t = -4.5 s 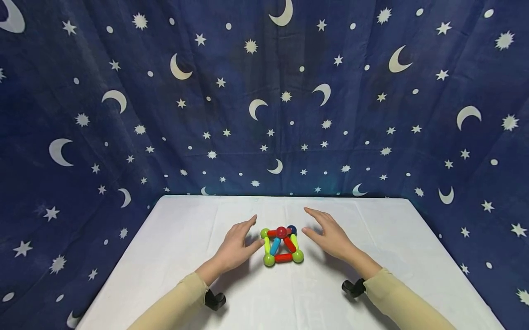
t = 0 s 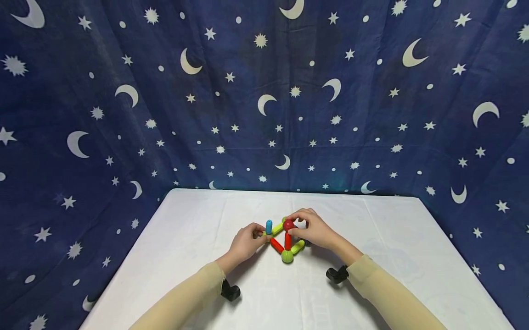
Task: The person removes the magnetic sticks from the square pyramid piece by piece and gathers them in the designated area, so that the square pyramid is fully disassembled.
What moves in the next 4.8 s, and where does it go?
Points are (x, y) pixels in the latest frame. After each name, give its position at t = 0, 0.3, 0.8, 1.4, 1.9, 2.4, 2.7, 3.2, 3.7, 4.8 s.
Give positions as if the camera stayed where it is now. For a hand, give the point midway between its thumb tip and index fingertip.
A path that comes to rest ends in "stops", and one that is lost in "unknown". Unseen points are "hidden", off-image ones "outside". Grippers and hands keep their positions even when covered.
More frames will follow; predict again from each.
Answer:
blue magnetic stick: (269, 226) (274, 219) (276, 216) (276, 215) (276, 215) (275, 216) (276, 216) (286, 212) stops
red magnetic stick: (288, 241) (278, 240) (274, 237) (274, 232) (274, 230) (265, 235) (264, 234) (264, 221) (267, 215) (265, 213)
left hand: (269, 236) (270, 229) (277, 228) (281, 233) (278, 231) (268, 233) (269, 242) (264, 230) (271, 229) (279, 234)

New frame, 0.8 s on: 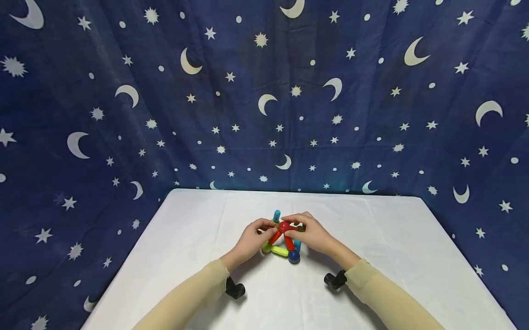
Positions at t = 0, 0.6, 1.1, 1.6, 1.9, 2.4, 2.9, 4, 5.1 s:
red magnetic ball: (283, 227) (283, 226) (284, 226) (284, 227) (283, 227) (288, 227) (285, 227) (281, 227) (295, 224)
blue magnetic stick: (277, 216) (277, 215) (277, 215) (276, 216) (277, 216) (287, 212) (292, 213) stops
red magnetic stick: (274, 237) (275, 232) (275, 231) (266, 235) (265, 235) (265, 221) (268, 215) stops
left hand: (278, 228) (282, 233) (279, 232) (269, 234) (269, 242) (265, 230) (271, 230) (280, 234) (266, 234)
right hand: (285, 227) (284, 226) (284, 227) (284, 228) (283, 227) (288, 229) (286, 228) (282, 228) (296, 225)

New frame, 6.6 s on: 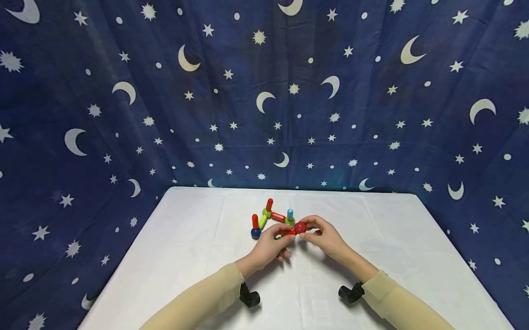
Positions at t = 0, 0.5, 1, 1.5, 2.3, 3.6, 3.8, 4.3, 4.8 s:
red magnetic ball: (300, 228) (301, 227) (301, 226) (302, 227) (328, 210) (337, 206) stops
left hand: (297, 233) (299, 233) (300, 231) (300, 232) (298, 234) (284, 242) stops
right hand: (302, 229) (304, 229) (303, 228) (303, 229) (330, 210) (341, 205) (341, 205) (343, 206) (332, 207)

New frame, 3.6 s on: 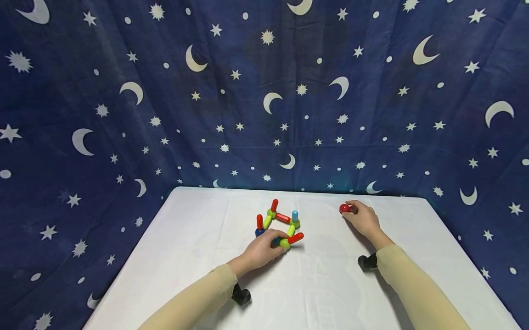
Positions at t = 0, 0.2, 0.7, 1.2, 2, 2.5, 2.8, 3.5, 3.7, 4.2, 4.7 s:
red magnetic stick: (296, 238) (296, 238) (296, 237) (298, 235) (299, 232) (300, 233) (299, 232) (299, 234) (302, 233) (342, 228) (346, 230)
right hand: (348, 208) (349, 208) (350, 209) (339, 210) (302, 233) (302, 234) (303, 233) (302, 235) (305, 233) (345, 226) (350, 229)

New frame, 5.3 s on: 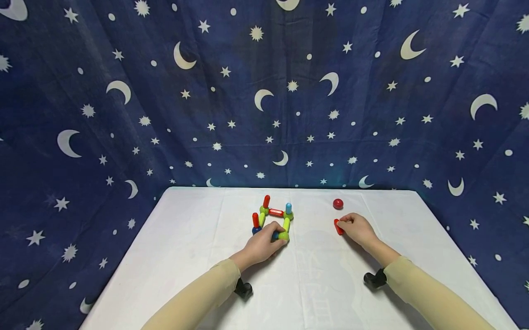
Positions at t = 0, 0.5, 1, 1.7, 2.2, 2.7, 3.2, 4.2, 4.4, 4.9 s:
blue magnetic stick: (288, 208) (289, 208) (289, 210) (292, 221) (293, 223) stops
red magnetic stick: (266, 201) (266, 201) (267, 202) (276, 206) (281, 204) (284, 206) stops
left hand: (288, 239) (288, 239) (287, 241) (280, 249) (267, 237) (279, 235) (285, 236) stops
right hand: (343, 224) (345, 224) (337, 212) (292, 222) (293, 224) stops

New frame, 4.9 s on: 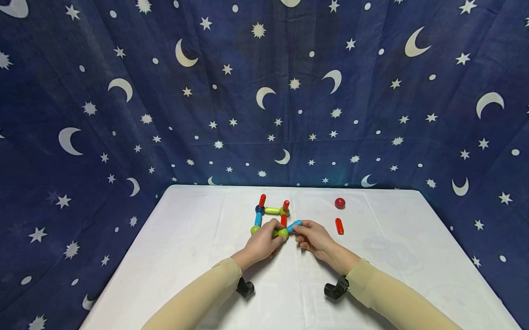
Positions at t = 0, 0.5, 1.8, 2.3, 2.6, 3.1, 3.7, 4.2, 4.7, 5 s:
blue magnetic stick: (294, 225) (309, 217) (351, 226) stops
red magnetic stick: (286, 205) (286, 205) (285, 206) (285, 206) (286, 206) (296, 217) (298, 222) (297, 224) stops
left hand: (287, 236) (286, 236) (286, 237) (286, 237) (286, 237) (289, 246) (281, 248) (269, 235) (285, 235) (286, 235)
right hand: (296, 227) (311, 217) (354, 225) (354, 224) (357, 217) (313, 219) (295, 224) (299, 225) stops

